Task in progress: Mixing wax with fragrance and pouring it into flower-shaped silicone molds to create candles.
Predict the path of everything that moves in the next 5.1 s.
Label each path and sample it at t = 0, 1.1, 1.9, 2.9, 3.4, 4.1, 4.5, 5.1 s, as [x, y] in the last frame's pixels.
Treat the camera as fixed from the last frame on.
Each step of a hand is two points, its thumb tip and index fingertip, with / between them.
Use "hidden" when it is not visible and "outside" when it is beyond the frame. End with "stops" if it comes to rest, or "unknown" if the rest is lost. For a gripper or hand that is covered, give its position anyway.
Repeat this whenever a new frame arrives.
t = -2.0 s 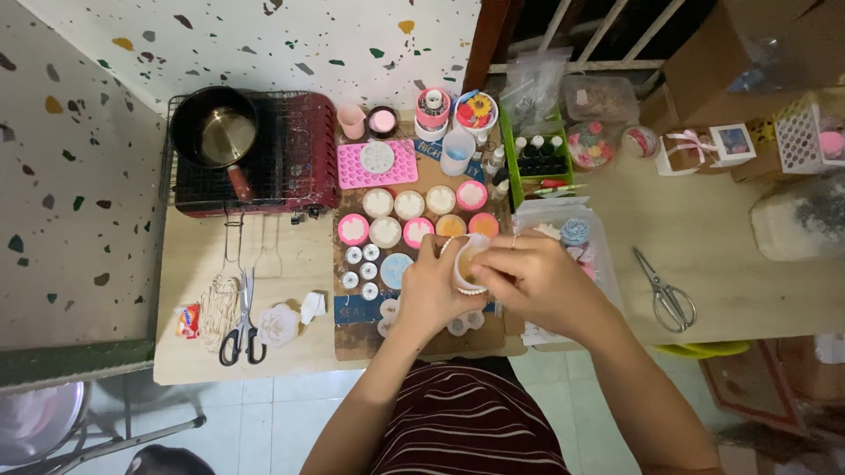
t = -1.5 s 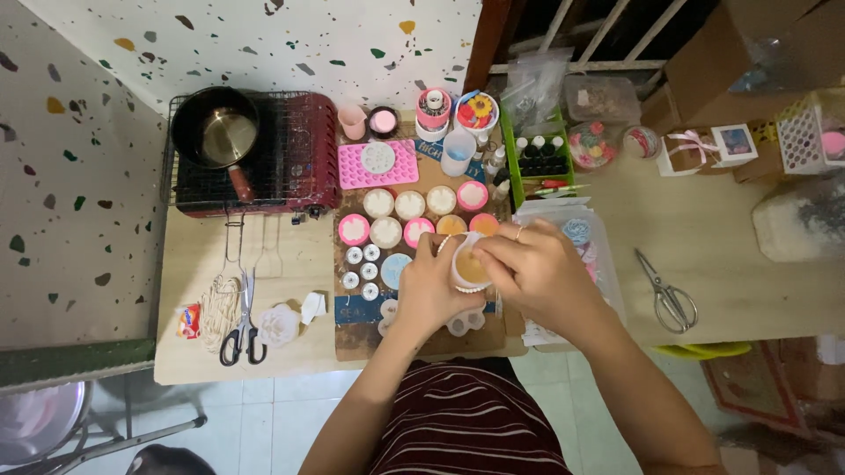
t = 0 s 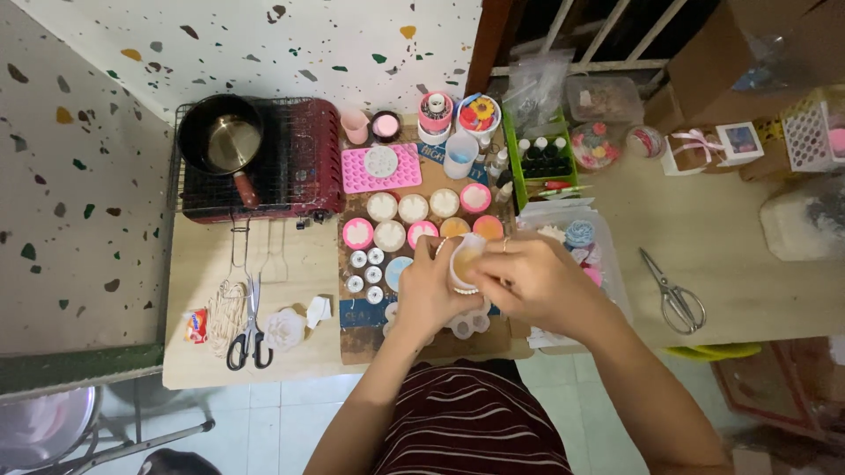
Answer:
right hand: [479, 279]/[478, 275] [475, 277]/[472, 269] [474, 282]/[474, 276] [474, 264]/[472, 258] [477, 269]/[475, 265] stops

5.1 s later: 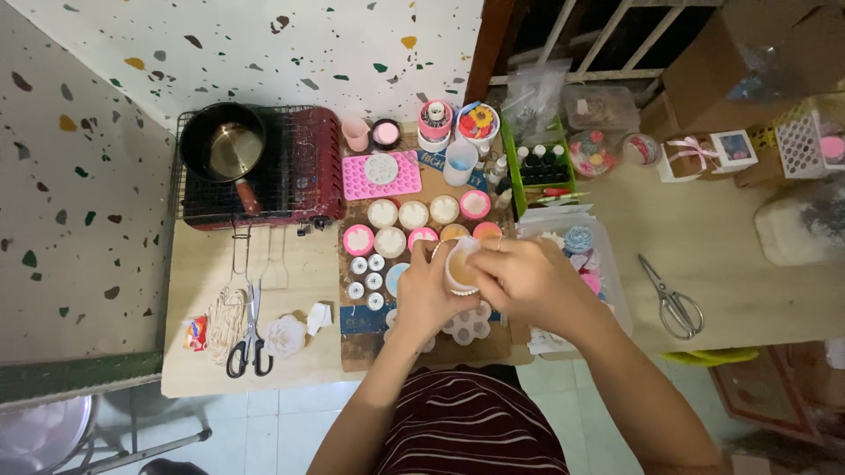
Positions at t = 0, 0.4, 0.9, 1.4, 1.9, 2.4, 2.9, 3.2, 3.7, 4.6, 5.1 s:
white ribbed cup: [459, 278] [458, 278] [459, 279] [453, 274] [449, 265] [463, 276] [462, 276] [461, 275] [457, 274] [452, 273] [450, 271]
thin metal stirring spoon: hidden hidden hidden [473, 260] [487, 273] hidden hidden hidden hidden hidden hidden
left hand: [478, 301]/[455, 243] [478, 300]/[454, 242] [479, 301]/[456, 243] [468, 297]/[443, 237] [463, 287]/[440, 230] [479, 298]/[459, 240] [479, 299]/[461, 241] [479, 297]/[459, 240] [477, 297]/[451, 238] [472, 295]/[448, 238] [472, 292]/[447, 235]
right hand: [479, 277]/[477, 272] [478, 276]/[477, 272] [474, 277]/[476, 275] [501, 295]/[495, 282] [515, 306]/[511, 285] [477, 279]/[472, 270] [474, 268]/[469, 259] [470, 270]/[467, 263] [471, 267]/[463, 260] [464, 256]/[462, 248] [456, 260]/[452, 254]

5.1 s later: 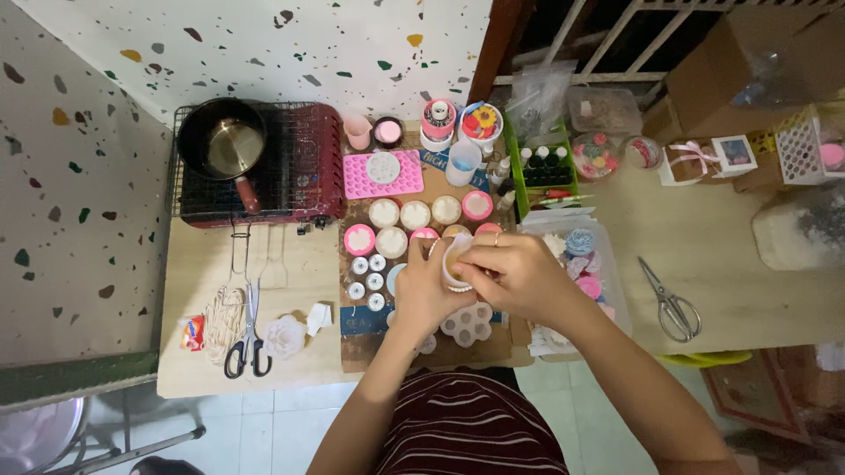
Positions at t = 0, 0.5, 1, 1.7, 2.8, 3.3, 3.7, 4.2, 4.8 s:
translucent spouted pouring cup: [459, 261] [459, 261] [446, 254] [423, 244] [421, 281] [413, 269] [390, 259] [394, 276] [405, 270]
white ribbed cup: [456, 274] [455, 274] [441, 267] [422, 255] [409, 264] [402, 255] [379, 252] [313, 266] [311, 265]
thin metal stirring spoon: hidden hidden [478, 286] [509, 201] [408, 167] [399, 167] stops
left hand: [477, 295]/[453, 238] [473, 296]/[448, 239] [456, 287]/[431, 233] [440, 272]/[410, 225] [442, 292]/[397, 262] [433, 281]/[382, 248] [402, 284]/[367, 238] [331, 281]/[298, 254] [329, 280]/[290, 257]
right hand: [466, 266]/[461, 259] [466, 263]/[464, 254] [519, 330]/[508, 314] [545, 216]/[540, 214] [428, 186]/[426, 184] [420, 291]/[430, 256] [401, 276]/[405, 259] [409, 286]/[410, 276] [424, 273]/[423, 266]

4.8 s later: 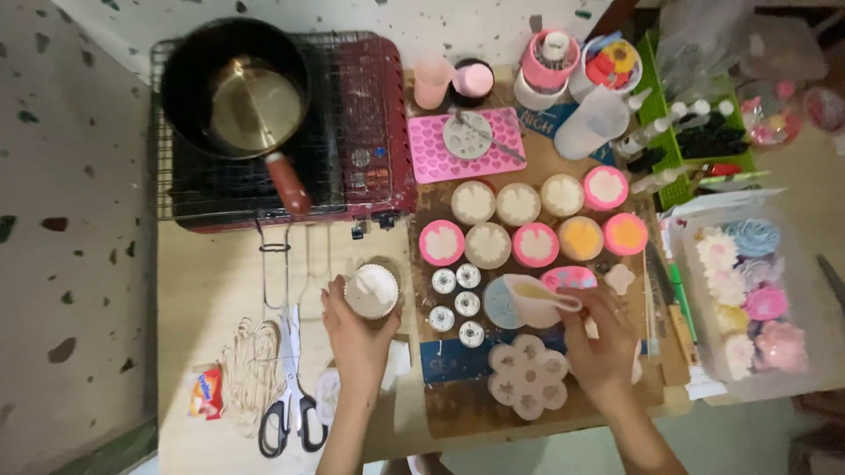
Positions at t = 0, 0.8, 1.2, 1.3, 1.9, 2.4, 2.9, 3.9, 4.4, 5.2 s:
translucent spouted pouring cup: [531, 301] [514, 291] [511, 291] [511, 291] [512, 291] [514, 287] [507, 293] [458, 379] stops
clear plastic pipette: [656, 306] [656, 306] [656, 306] [656, 306] [656, 306] [656, 306] [656, 306] [656, 306] [656, 306] [528, 307]
left hand: [398, 311]/[339, 280] [401, 329]/[361, 291] [407, 323]/[367, 287] [407, 323]/[367, 287] [405, 323]/[367, 287] [402, 326]/[364, 291] [398, 334]/[369, 301] [444, 411]/[440, 378] [444, 414]/[432, 377] [434, 420]/[423, 384]
right hand: [568, 306]/[566, 295] [540, 293]/[533, 281] [538, 294]/[529, 279] [538, 295]/[529, 279] [540, 295]/[531, 280] [547, 288]/[540, 277] [541, 293]/[534, 280] [535, 384]/[529, 352] [658, 354]/[668, 355] [557, 313]/[560, 316]

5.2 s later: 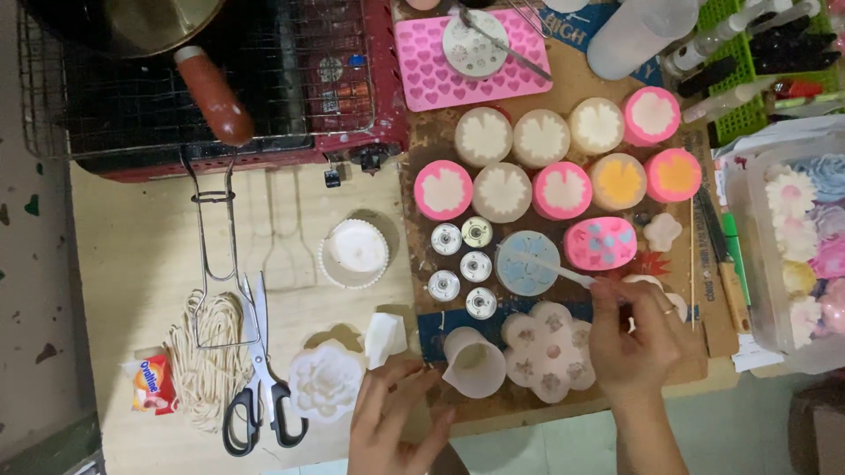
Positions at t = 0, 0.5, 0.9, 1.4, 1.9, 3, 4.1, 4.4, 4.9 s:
clear plastic pipette: [565, 273] [544, 260] [541, 259] [541, 260] [541, 260] [504, 266] [510, 273] [691, 289] [723, 293]
left hand: [444, 414]/[431, 372] [444, 413]/[428, 372] [441, 415]/[425, 372] [441, 412]/[426, 372] [440, 416]/[426, 373] [439, 416]/[422, 376] [484, 429]/[439, 352] [481, 421]/[440, 345] [468, 399]/[433, 334]
right hand: [604, 280]/[608, 284] [573, 269]/[583, 269] [567, 268]/[577, 264] [564, 267]/[574, 264] [565, 270]/[576, 263] [525, 277]/[533, 275] [545, 287]/[553, 281] [689, 321]/[702, 304] [653, 368]/[664, 352]

